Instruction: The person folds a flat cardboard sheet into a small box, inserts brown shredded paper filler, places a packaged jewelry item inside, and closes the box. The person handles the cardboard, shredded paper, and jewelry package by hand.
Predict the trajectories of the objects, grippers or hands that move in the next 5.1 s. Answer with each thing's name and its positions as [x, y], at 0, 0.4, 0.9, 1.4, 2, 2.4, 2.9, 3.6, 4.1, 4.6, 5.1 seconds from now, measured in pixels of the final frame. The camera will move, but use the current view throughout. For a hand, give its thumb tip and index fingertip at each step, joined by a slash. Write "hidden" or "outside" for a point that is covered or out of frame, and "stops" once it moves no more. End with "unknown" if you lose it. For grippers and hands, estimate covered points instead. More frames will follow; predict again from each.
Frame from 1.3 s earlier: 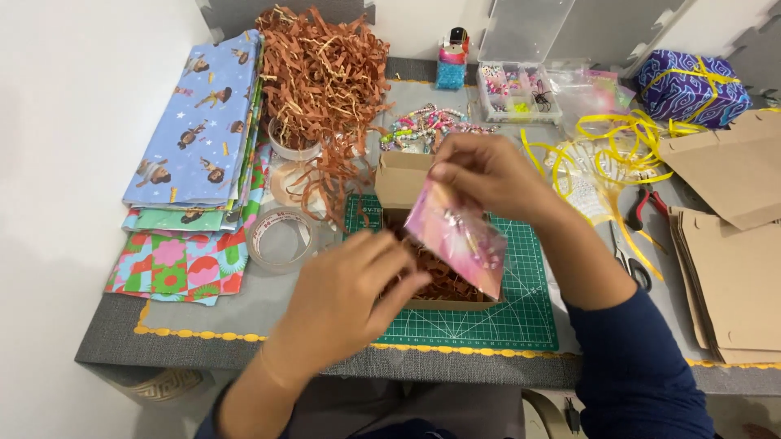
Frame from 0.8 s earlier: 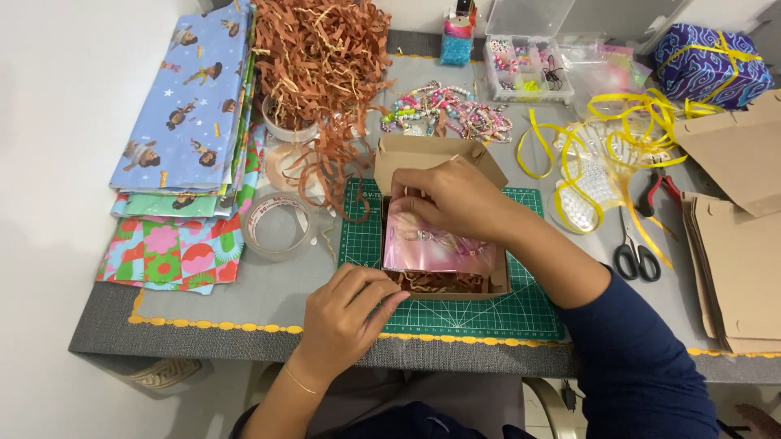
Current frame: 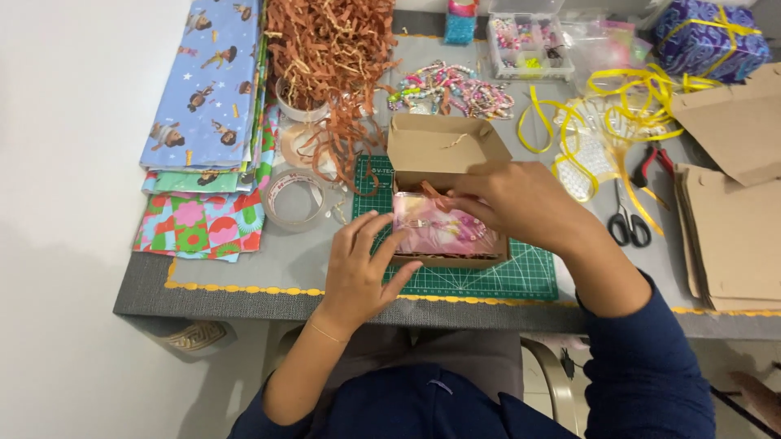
small brown cardboard box: [449, 210] [449, 210] [449, 210] [449, 210] [449, 210] [449, 210] [447, 204] [437, 187] [454, 162] stops
left hand: [420, 264]/[405, 235] [415, 259]/[403, 227] [413, 256]/[399, 225] [405, 252]/[394, 220] [411, 260]/[398, 224] [414, 253]/[398, 211] [405, 143]/[388, 122] [395, 144]/[378, 105] [392, 128]/[393, 98] [389, 140]/[401, 99] [394, 145]/[398, 125]
right hand: [459, 206]/[457, 195] [513, 186]/[503, 194] [565, 160]/[540, 153] [476, 129]/[464, 129] [459, 142]/[459, 143] [458, 116]/[453, 119] [452, 143]/[449, 143] [477, 58]/[474, 25] [512, 110]/[501, 103] [517, 144]/[509, 131] [525, 149]/[511, 134]

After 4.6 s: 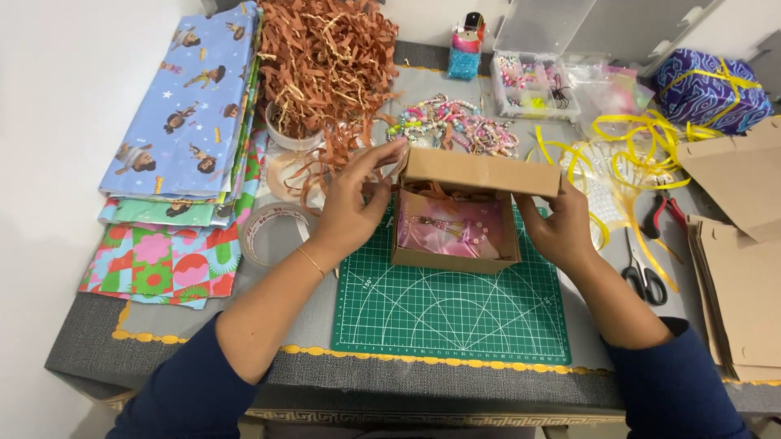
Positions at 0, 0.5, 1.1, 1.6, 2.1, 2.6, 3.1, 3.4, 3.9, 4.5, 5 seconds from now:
small brown cardboard box: [459, 212] [454, 212] [452, 207] [446, 195] [447, 195] [444, 194] [440, 193] [438, 193] [438, 187] [439, 156] [439, 156]
left hand: [387, 182]/[403, 140] [393, 189]/[398, 166] [412, 227]/[410, 190] [410, 216]/[403, 185] [408, 211]/[406, 186] [398, 234]/[407, 190] [414, 229]/[411, 181] [411, 226]/[404, 178] [402, 220]/[406, 190] [255, 135]/[214, 108] [196, 131]/[180, 120]
right hand: [524, 192]/[517, 178] [536, 200]/[521, 183] [513, 217]/[518, 177] [504, 224]/[506, 174] [510, 221]/[506, 178] [497, 227]/[506, 204] [490, 211]/[492, 226] [496, 206]/[488, 227] [504, 195]/[486, 214] [475, 205]/[496, 217] [480, 203]/[499, 221]

